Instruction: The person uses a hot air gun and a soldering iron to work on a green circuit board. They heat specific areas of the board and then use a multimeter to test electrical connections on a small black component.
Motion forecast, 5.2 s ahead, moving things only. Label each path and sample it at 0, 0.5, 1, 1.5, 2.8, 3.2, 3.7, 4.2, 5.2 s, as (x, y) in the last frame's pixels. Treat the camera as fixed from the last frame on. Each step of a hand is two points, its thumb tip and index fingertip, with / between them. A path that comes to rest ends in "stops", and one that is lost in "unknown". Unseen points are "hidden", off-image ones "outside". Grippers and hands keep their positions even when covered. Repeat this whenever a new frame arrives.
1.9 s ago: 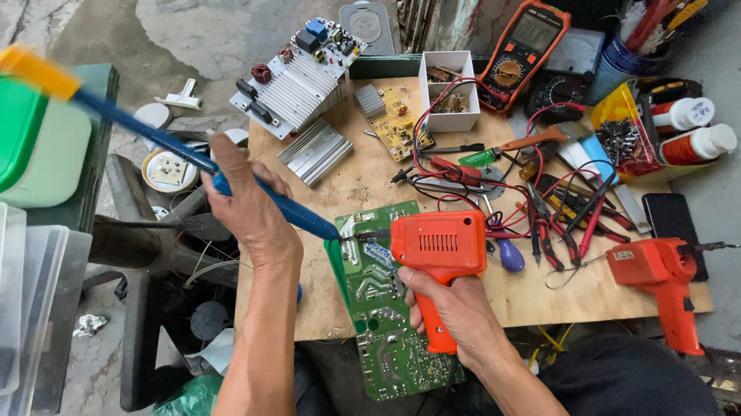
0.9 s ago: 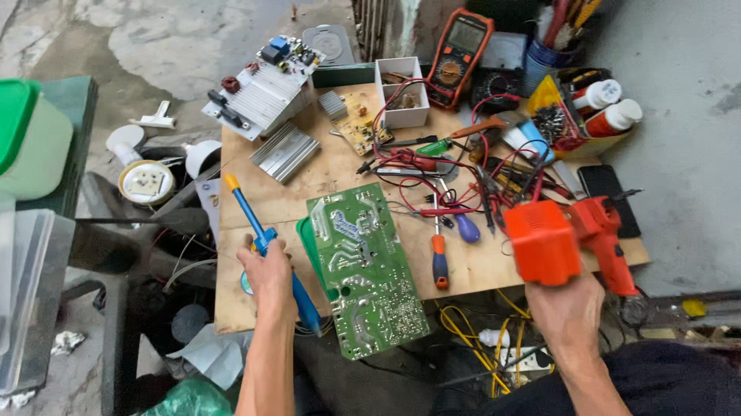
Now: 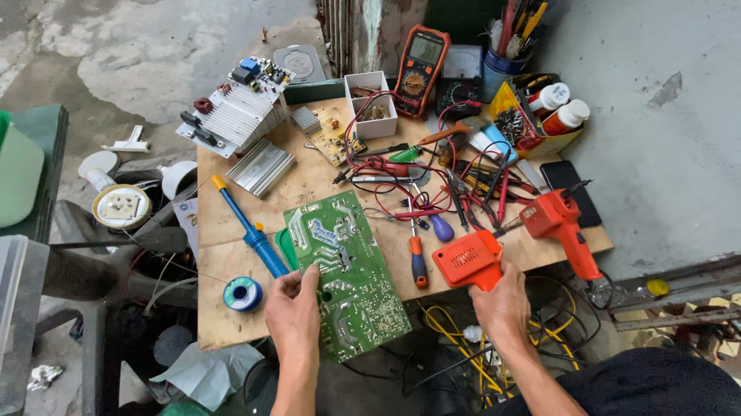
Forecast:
orange soldering gun: (470, 261) (452, 250) (439, 221) (438, 223) (438, 223) (438, 223) (438, 223) (443, 223) (388, 238)
green circuit board: (346, 275) (334, 279) (355, 279) (385, 280) (385, 346) (361, 303) (348, 282) stops
small black component: hidden hidden hidden (354, 233) (333, 288) hidden hidden hidden hidden
left hand: (312, 267)/(309, 278) (298, 269)/(297, 276) (321, 265)/(322, 276) (390, 299)/(383, 296) (342, 302)/(334, 282) (308, 295)/(298, 271) (286, 296)/(270, 280) (289, 293)/(269, 276) (295, 283)/(280, 264)
right hand: (474, 287)/(501, 267) (460, 279)/(483, 262) (445, 246)/(464, 229) (376, 287)/(375, 239) (371, 335)/(360, 293) (330, 327)/(354, 246) (378, 252)/(360, 223) (443, 241)/(468, 228) (362, 276)/(362, 270)

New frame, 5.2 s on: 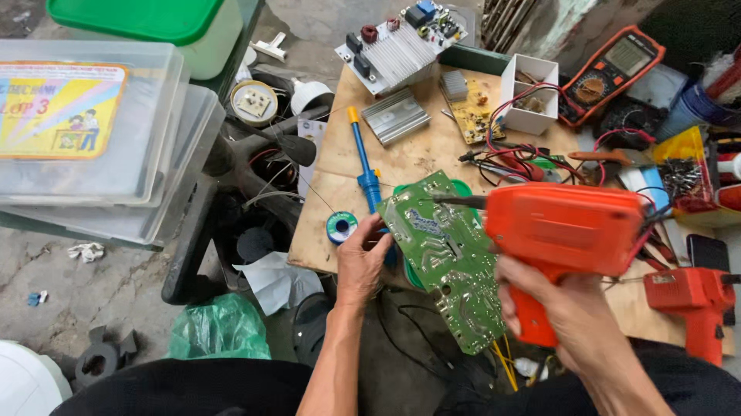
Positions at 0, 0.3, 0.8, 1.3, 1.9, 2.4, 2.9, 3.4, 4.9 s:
orange soldering gun: (558, 239) (501, 237) (495, 240) (499, 241) (493, 236) stops
green circuit board: (446, 261) (438, 263) (440, 267) (441, 269) (438, 270) stops
right hand: (498, 264)/(492, 257) (466, 260)/(468, 273) (460, 260)/(462, 267) (463, 257)/(464, 261) (458, 255)/(460, 274) (459, 255)/(460, 265) (459, 255)/(461, 267) (459, 251)/(459, 261) (457, 255)/(454, 263)

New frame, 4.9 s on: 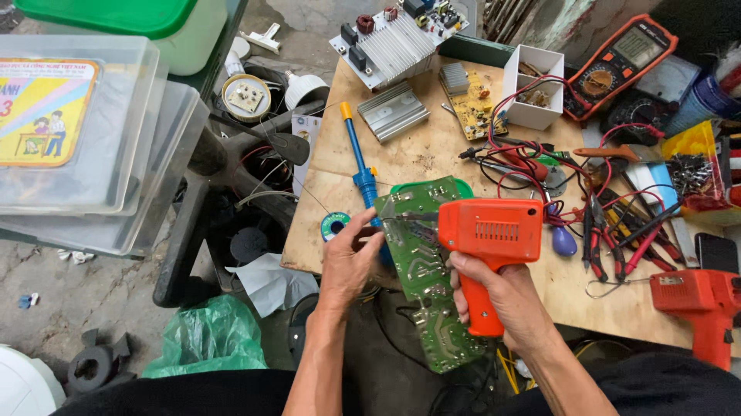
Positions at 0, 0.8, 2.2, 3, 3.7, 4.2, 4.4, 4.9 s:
orange soldering gun: (489, 238) (483, 235) (506, 244) (494, 234) (518, 200) (503, 197) stops
green circuit board: (432, 273) (427, 277) (427, 276) (423, 273) (430, 227) stops
left hand: (381, 239)/(373, 210) (378, 235)/(376, 212) (382, 233)/(384, 222) (379, 225)/(389, 208) (394, 177)/(403, 160) (396, 179)/(404, 164) (394, 177)/(405, 163) (388, 178)/(401, 168)
right hand: (455, 258)/(452, 266) (450, 255)/(448, 264) (466, 257)/(463, 262) (458, 250)/(453, 257) (477, 210)/(472, 214) (462, 207)/(462, 223) stops

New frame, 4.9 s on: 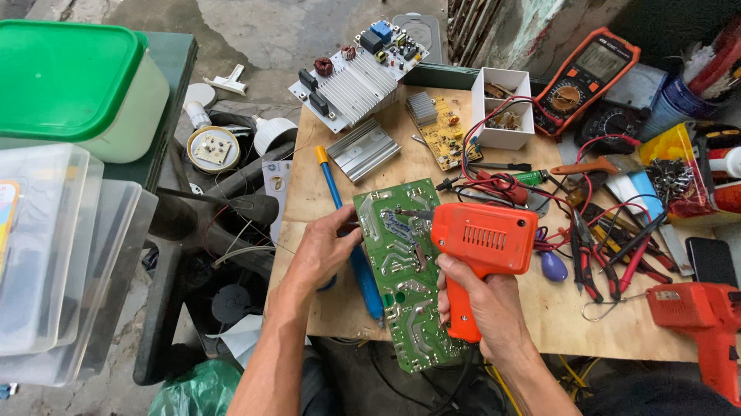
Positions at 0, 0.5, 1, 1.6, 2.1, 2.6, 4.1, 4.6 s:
left hand: (363, 227)/(376, 214) (366, 229)/(373, 215) (366, 230)/(373, 214) (367, 230)/(374, 213) (364, 231)/(372, 216) (361, 230)/(367, 215) (358, 233)/(355, 219) (358, 230)/(351, 218)
right hand: (441, 259)/(443, 274) (437, 262)/(441, 276) (439, 262)/(440, 277) (435, 261)/(439, 263) (437, 261)/(440, 278) (427, 269)/(432, 273) stops

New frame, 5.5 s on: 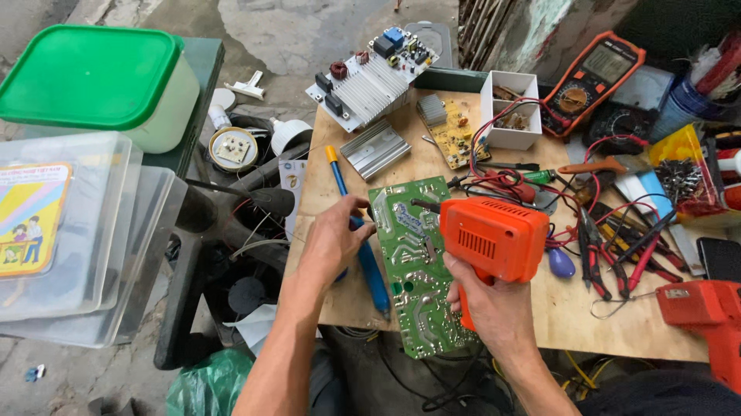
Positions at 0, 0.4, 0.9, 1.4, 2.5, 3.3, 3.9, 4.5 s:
orange soldering gun: (492, 242) (475, 244) (465, 240) (464, 241) (488, 243) (615, 327) (598, 304) (608, 296)
green circuit board: (421, 267) (420, 269) (425, 267) (424, 267) (443, 266) stops
small black component: hidden hidden hidden hidden (362, 210) (521, 303) (570, 385) (684, 97)
left hand: (375, 226)/(367, 207) (373, 224)/(375, 209) (377, 225)/(376, 212) (378, 224)/(376, 213) (364, 222)/(352, 213) (514, 325)/(501, 290) (569, 409)/(553, 361) (739, 50)/(640, 83)
right hand: (449, 258)/(450, 256) (435, 261)/(434, 261) (426, 259)/(427, 260) (424, 259)/(427, 259) (447, 254)/(443, 257) (616, 366)/(648, 355) (603, 339)/(628, 326) (610, 333)/(651, 311)

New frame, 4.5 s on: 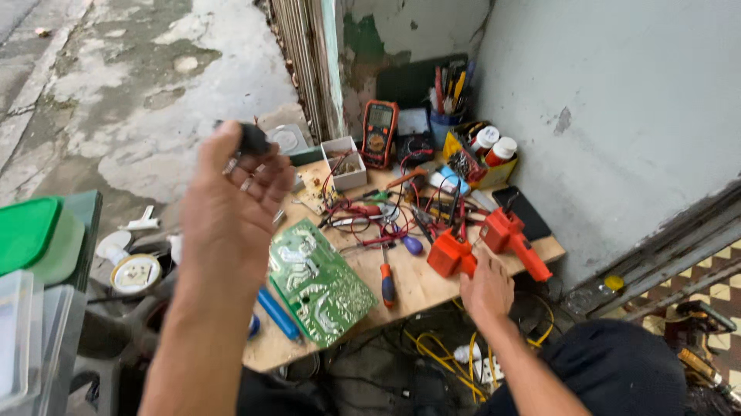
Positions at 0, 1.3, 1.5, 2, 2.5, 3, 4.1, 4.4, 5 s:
orange soldering gun: (450, 254) (402, 188) stops
small black component: (251, 140) (263, 165) (282, 175) (340, 195) (286, 180) hidden (289, 207) (285, 210) (303, 198)
red and black multimeter probes: (357, 210) (362, 174) (367, 166) (361, 156) (360, 177) (406, 156) (299, 191) (287, 192) (380, 179)
left hand: (230, 127)/(250, 139) (252, 155)/(259, 161) (268, 142)/(284, 160) (346, 153)/(355, 172) (281, 146)/(295, 154) (329, 216)/(309, 239) (300, 168)/(305, 181) (298, 175)/(312, 180) (296, 180)/(304, 176)
right hand: (462, 278)/(475, 250) (358, 170)/(359, 177) (365, 160)/(363, 158) (359, 143)/(357, 138) (391, 179)/(388, 177) (414, 112)/(400, 130) (299, 193)/(288, 181) (330, 179)/(312, 168) (359, 149)/(353, 156)

